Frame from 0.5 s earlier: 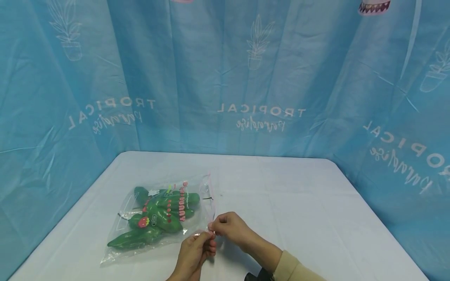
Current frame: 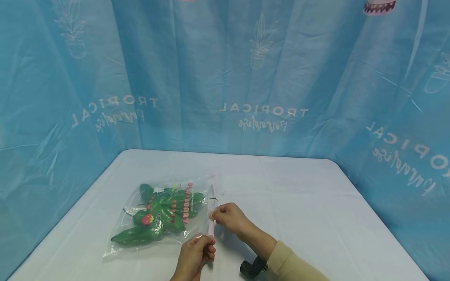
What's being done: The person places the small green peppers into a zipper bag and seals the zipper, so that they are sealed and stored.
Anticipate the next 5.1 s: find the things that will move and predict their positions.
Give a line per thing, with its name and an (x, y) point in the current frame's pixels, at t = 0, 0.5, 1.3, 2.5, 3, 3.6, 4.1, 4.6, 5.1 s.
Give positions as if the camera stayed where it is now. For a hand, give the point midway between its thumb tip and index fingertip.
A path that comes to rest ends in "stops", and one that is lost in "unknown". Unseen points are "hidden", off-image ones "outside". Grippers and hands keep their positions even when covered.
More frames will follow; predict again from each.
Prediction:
right hand: (208, 218) (208, 221) (211, 195) (214, 191) (213, 191) (214, 190) (212, 196) (211, 186) (212, 173)

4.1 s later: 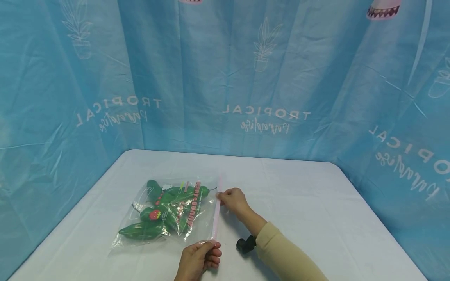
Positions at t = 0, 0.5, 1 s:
right hand: (214, 197) (212, 187) (214, 174)

